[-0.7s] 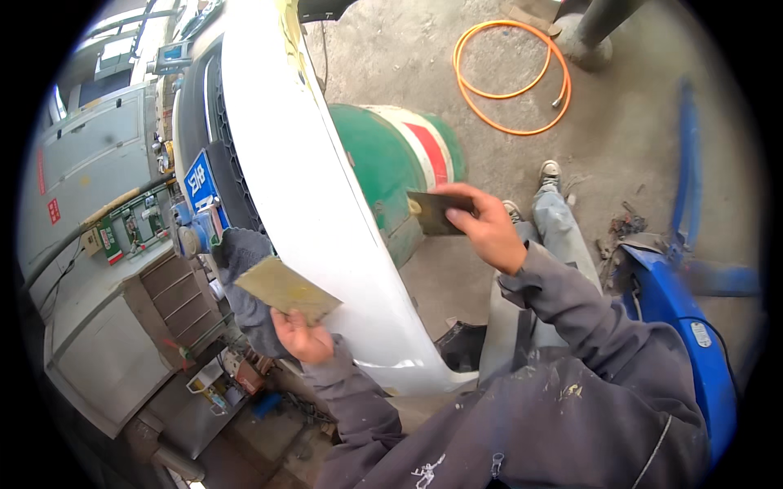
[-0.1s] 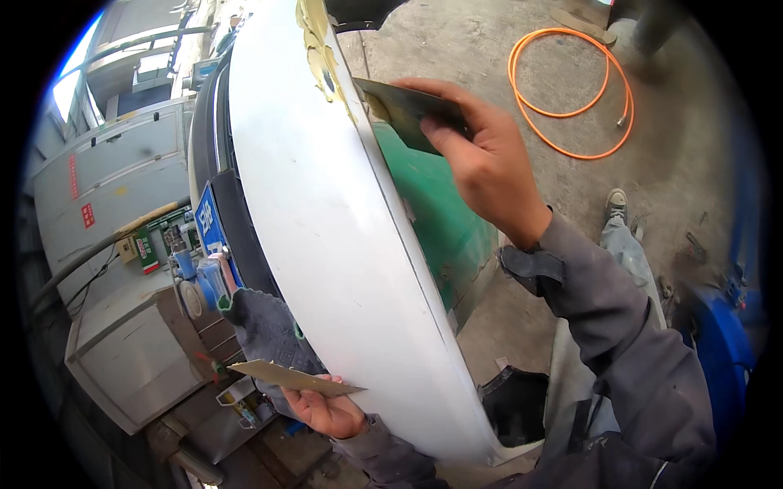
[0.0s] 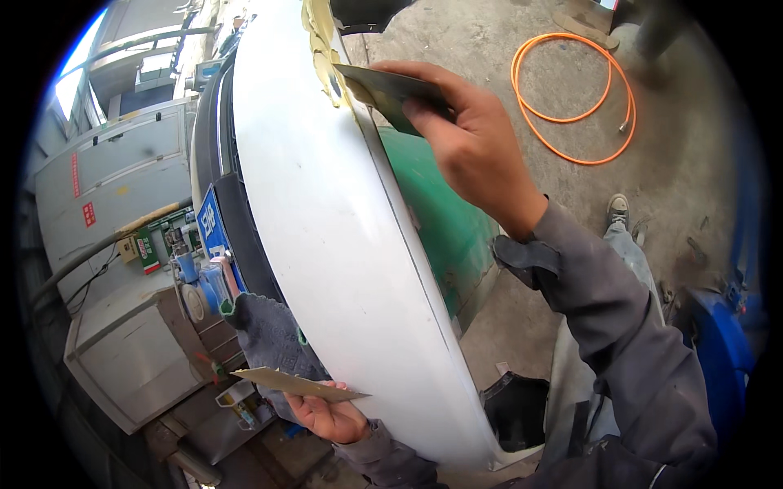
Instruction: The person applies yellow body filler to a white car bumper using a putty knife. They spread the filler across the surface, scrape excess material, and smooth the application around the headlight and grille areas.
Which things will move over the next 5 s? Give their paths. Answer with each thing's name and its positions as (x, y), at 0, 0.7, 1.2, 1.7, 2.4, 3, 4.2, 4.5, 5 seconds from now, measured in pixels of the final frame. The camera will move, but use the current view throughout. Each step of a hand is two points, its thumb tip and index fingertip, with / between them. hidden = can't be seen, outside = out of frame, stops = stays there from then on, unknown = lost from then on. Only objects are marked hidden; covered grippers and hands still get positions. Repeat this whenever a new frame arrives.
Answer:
dark metal putty knife: (391, 97) (391, 164) (407, 244) (454, 331) (479, 373) outside (422, 261) (473, 377) (514, 421)
yellow-stained filler palette sheet: (300, 385) (298, 385) (294, 387) (294, 385) (286, 382) (469, 458) (336, 384) (358, 406) (435, 413)
left hand: (307, 396)/(284, 375) (306, 398)/(285, 377) (305, 397)/(288, 377) (304, 398)/(286, 377) (298, 395)/(275, 374) (440, 468)/(441, 454) (342, 401)/(329, 379) (360, 422)/(349, 400) (417, 433)/(423, 417)
right hand: (415, 105)/(383, 77) (430, 191)/(391, 159) (445, 265)/(415, 233) (470, 356)/(442, 335) (487, 398)/(462, 389) outside (449, 276)/(399, 243) (494, 381)/(455, 370) (552, 414)/(482, 421)

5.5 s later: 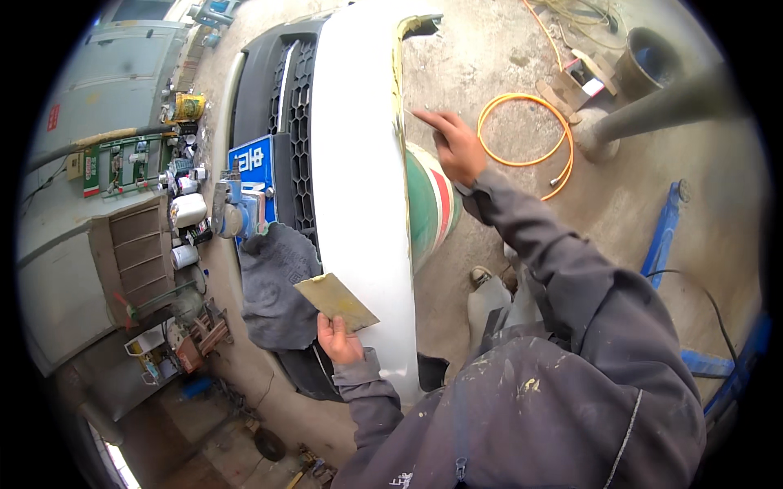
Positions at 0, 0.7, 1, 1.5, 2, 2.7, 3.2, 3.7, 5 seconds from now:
dark metal putty knife: (428, 126) (419, 288) (462, 291) (406, 135) (435, 244) (423, 260) (413, 214) (467, 253) (410, 164)
yellow-stained filler palette sheet: (336, 302) (332, 301) (411, 310) (335, 315) (385, 312) (349, 328) (332, 328) (406, 292) (354, 329)
left hand: (336, 316)/(331, 301) (334, 316)/(330, 298) (397, 324)/(399, 308) (335, 329)/(332, 316) (377, 325)/(376, 310) (346, 341)/(341, 322) (335, 338)/(327, 320) (393, 309)/(391, 289) (352, 341)/(345, 319)
right hand: (438, 134)/(418, 114) (427, 308)/(406, 299) (475, 306)/(458, 276) (422, 146)/(398, 127) (455, 257)/(432, 234) (444, 267)/(420, 250) (434, 227)/(410, 202) (482, 259)/(462, 234) (430, 184)/(406, 167)

